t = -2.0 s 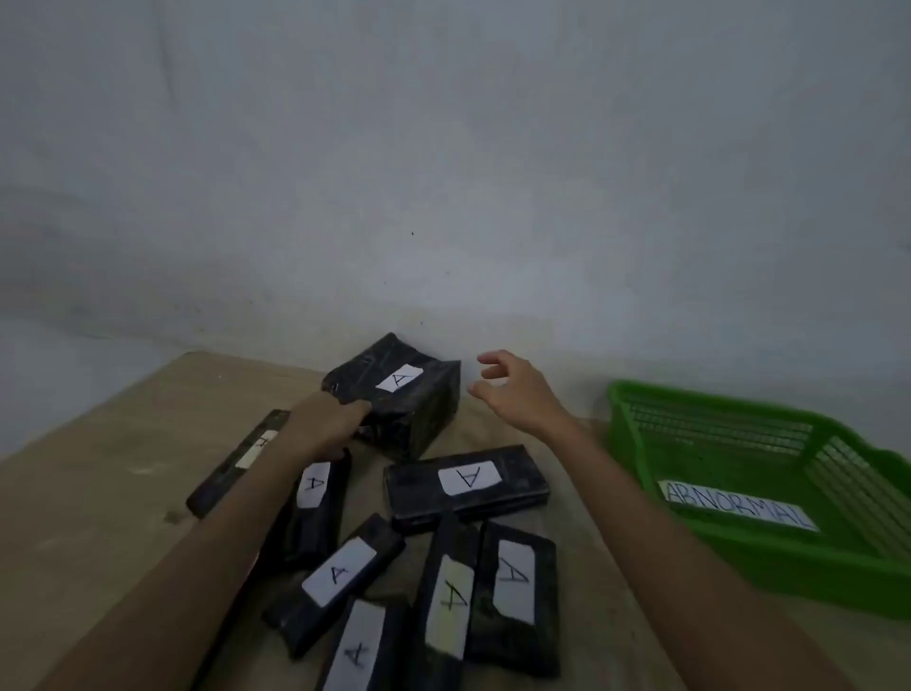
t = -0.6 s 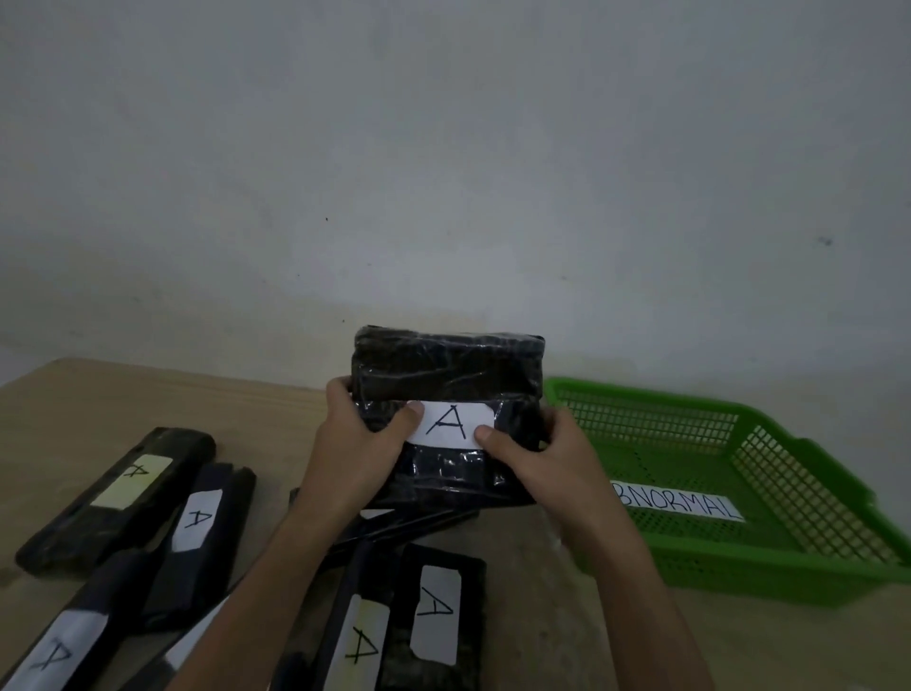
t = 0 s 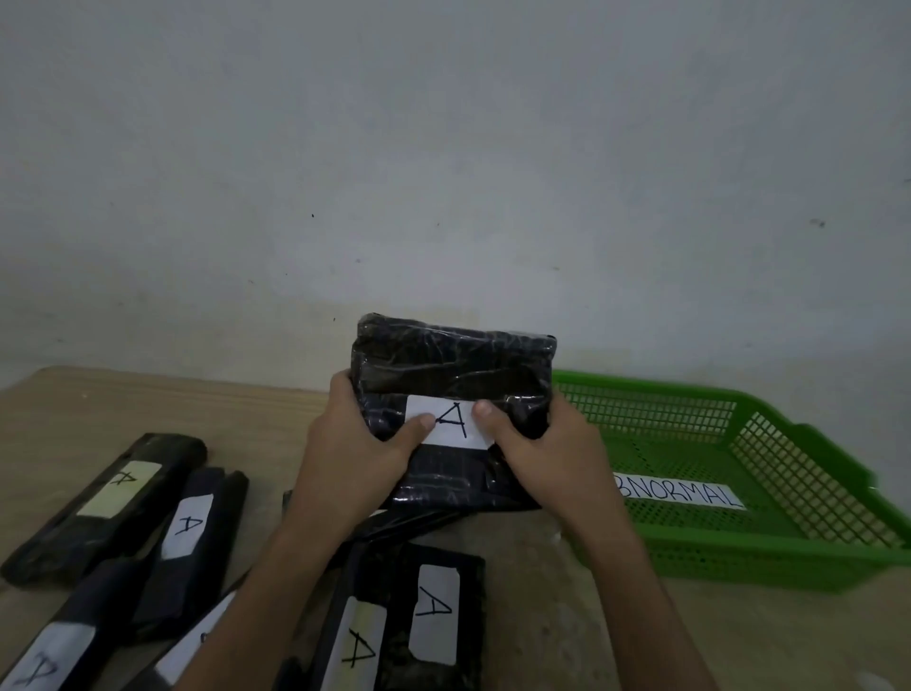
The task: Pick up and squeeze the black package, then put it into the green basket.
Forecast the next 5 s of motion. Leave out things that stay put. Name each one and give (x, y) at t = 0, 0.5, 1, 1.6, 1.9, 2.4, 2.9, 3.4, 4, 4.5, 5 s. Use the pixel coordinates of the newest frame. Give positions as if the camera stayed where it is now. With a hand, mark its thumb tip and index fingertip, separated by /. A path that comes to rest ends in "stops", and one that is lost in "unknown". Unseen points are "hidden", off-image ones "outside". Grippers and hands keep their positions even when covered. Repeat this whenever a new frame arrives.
large boxy black package labeled A: (453, 413) (443, 427) (456, 418) (467, 422) (469, 413) (455, 395) (418, 389) (455, 394) (445, 421) (456, 404) (462, 416)
left hand: (428, 407)/(386, 374) (413, 384)/(376, 382) (407, 359)/(393, 365) (434, 402)/(405, 401) (440, 401)/(409, 404) (424, 389)/(385, 384) (394, 387)/(379, 386) (448, 408)/(387, 351) (435, 402)/(382, 379) (438, 393)/(384, 366) (408, 373)/(386, 402)
right hand: (480, 402)/(505, 396) (481, 393)/(494, 416) (494, 403)/(509, 393) (481, 421)/(507, 388) (483, 408)/(516, 383) (485, 400)/(502, 367) (469, 423)/(487, 335) (463, 436)/(518, 391) (461, 405)/(490, 390) (492, 414)/(513, 381) (503, 399)/(503, 371)

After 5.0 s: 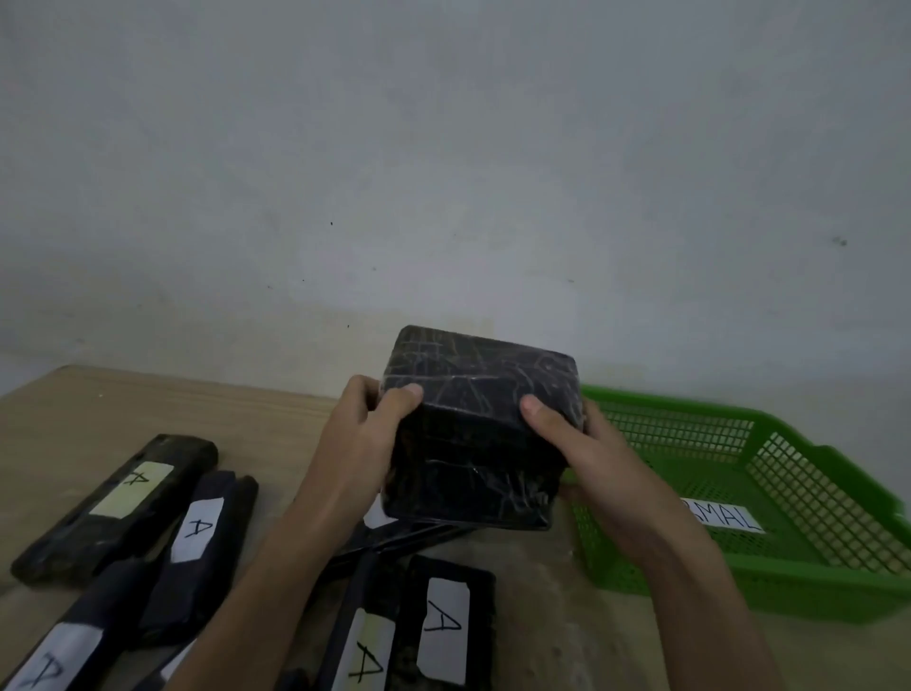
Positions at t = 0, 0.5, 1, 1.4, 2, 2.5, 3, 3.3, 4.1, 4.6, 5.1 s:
large boxy black package labeled A: (478, 426) (476, 419) (464, 416) (463, 415) (446, 388) (476, 419) (451, 422) (480, 427) (449, 419) (433, 428) (477, 389)
left hand: (424, 381)/(401, 409) (457, 400)/(425, 370) (425, 395)/(398, 389) (421, 398)/(390, 390) (363, 373)/(374, 364) (424, 375)/(408, 310) (422, 391)/(409, 359) (459, 410)/(447, 380) (407, 386)/(399, 358) (378, 376)/(366, 369) (409, 383)/(422, 347)
right hand: (521, 410)/(520, 382) (480, 435)/(534, 391) (487, 411)/(520, 386) (490, 407)/(522, 391) (563, 378)/(568, 366) (500, 407)/(509, 385) (463, 421)/(506, 354) (496, 396)/(530, 386) (448, 442)/(498, 351) (467, 511)/(489, 355) (532, 400)/(516, 353)

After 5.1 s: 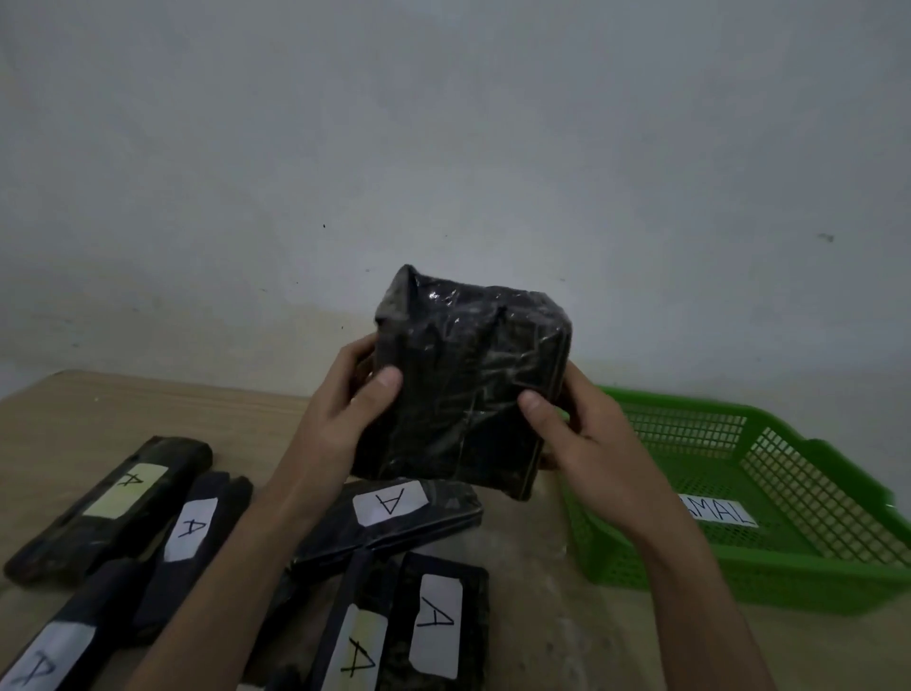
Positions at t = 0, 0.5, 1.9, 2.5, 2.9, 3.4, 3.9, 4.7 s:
large boxy black package labeled A: (464, 383) (455, 374) (482, 381) (466, 380) (442, 395) (472, 426) (494, 439) (525, 417)
left hand: (396, 377)/(410, 343) (400, 352)/(426, 355) (477, 412)/(467, 352) (438, 381)/(415, 356) (394, 369)/(393, 372) (390, 360)/(411, 373) (453, 470)/(441, 382) (493, 416)/(494, 417)
right hand: (519, 393)/(503, 348) (488, 481)/(520, 328) (490, 390)/(527, 362) (485, 409)/(517, 345) (442, 430)/(498, 341) (493, 471)/(541, 322) (568, 404)/(554, 357) (602, 402)/(591, 405)

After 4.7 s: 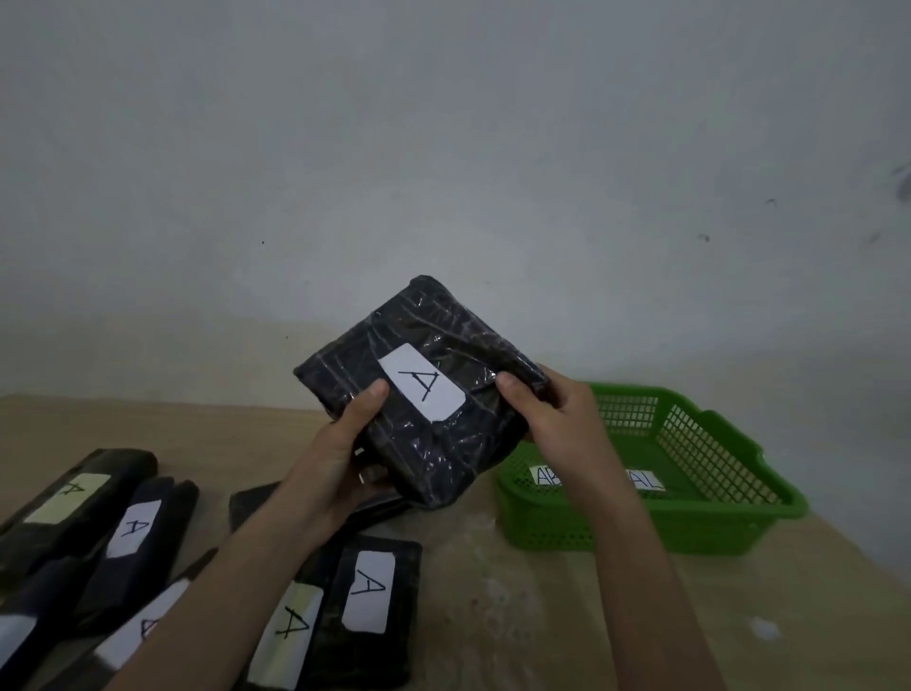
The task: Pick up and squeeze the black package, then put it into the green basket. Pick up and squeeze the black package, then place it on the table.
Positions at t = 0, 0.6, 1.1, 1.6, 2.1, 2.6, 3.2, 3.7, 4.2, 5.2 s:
large boxy black package labeled A: (424, 390) (612, 384) (642, 417) (663, 437) (647, 436) stops
small flat black package labeled A: (369, 607) (369, 607) (369, 607) (369, 607) (369, 607) (369, 607) (369, 607) (397, 684) (398, 587) (421, 611)
left hand: (396, 390)/(408, 397) (537, 345)/(529, 373) (585, 410)/(584, 415) (613, 416)/(610, 430) (609, 406)/(605, 408) (351, 447)/(360, 447) (325, 553)/(338, 535) (363, 589)/(360, 527) (352, 599)/(358, 589) (369, 589)/(389, 591)
right hand: (494, 376)/(485, 380) (679, 359)/(669, 338) (738, 422)/(739, 419) (759, 419)/(745, 426) (705, 389)/(710, 363) (462, 441)/(453, 407) outside/(369, 519) outside/(380, 565) (460, 613)/(433, 566) (443, 617)/(452, 586)

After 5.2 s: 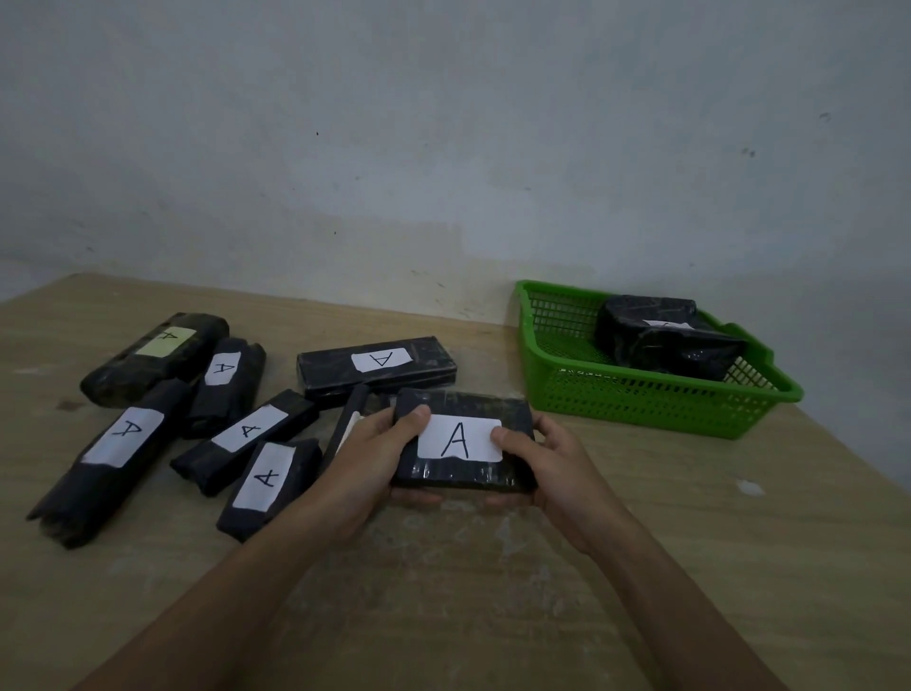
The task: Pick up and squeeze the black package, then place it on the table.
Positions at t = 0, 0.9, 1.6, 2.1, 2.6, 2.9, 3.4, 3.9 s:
small flat black package labeled A: (464, 440) (466, 436) (485, 444) (450, 441) (460, 450) (466, 461) (466, 442) (460, 476)
left hand: (429, 406)/(444, 412) (437, 398)/(452, 404) (446, 417)/(461, 426) (440, 428)/(421, 378) (436, 430)/(449, 421) (452, 437)/(451, 417) (451, 423)/(449, 405) (437, 421)/(431, 454)
right hand: (486, 435)/(492, 419) (483, 451)/(498, 421) (518, 432)/(513, 424) (482, 453)/(498, 399) (486, 440)/(503, 409) (473, 443)/(504, 418) (503, 422)/(505, 398) (485, 424)/(488, 439)

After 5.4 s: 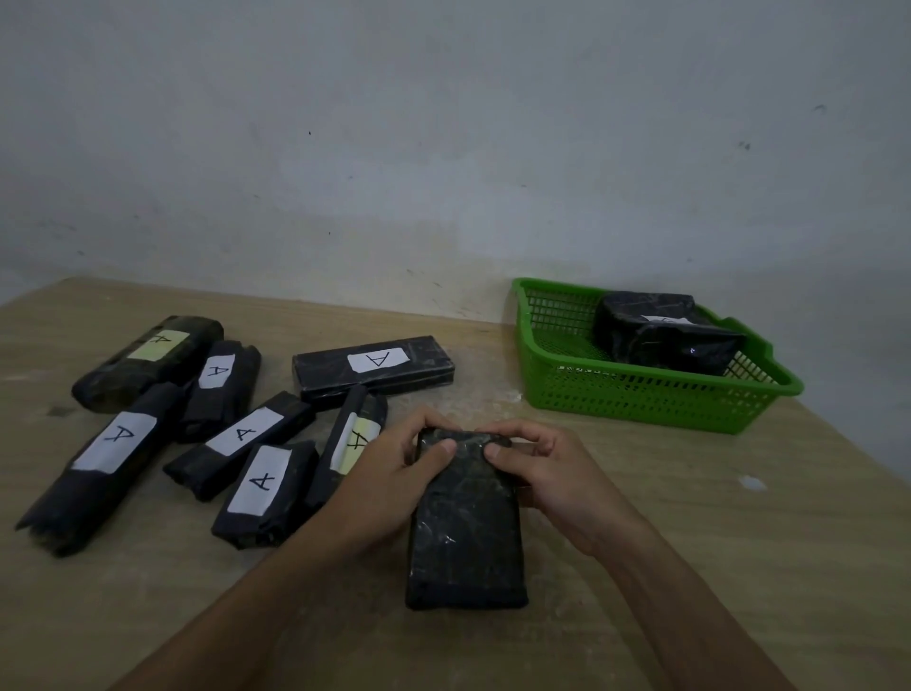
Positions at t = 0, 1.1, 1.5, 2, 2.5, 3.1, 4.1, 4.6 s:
small flat black package labeled A: (467, 519) (460, 441) (480, 469) (476, 501) (480, 505) (482, 476) (787, 510) (811, 530)
left hand: (455, 436)/(465, 435) (421, 424)/(449, 422) (445, 446)/(457, 411) (456, 443)/(467, 410) (460, 439)/(468, 418) (450, 426)/(453, 420) (576, 493)/(573, 471) (384, 413)/(358, 379)
right hand: (479, 450)/(471, 435) (520, 445)/(494, 376) (508, 428)/(503, 395) (482, 448)/(484, 415) (486, 434)/(487, 422) (436, 492)/(478, 402) (731, 506)/(758, 468) (489, 430)/(485, 387)

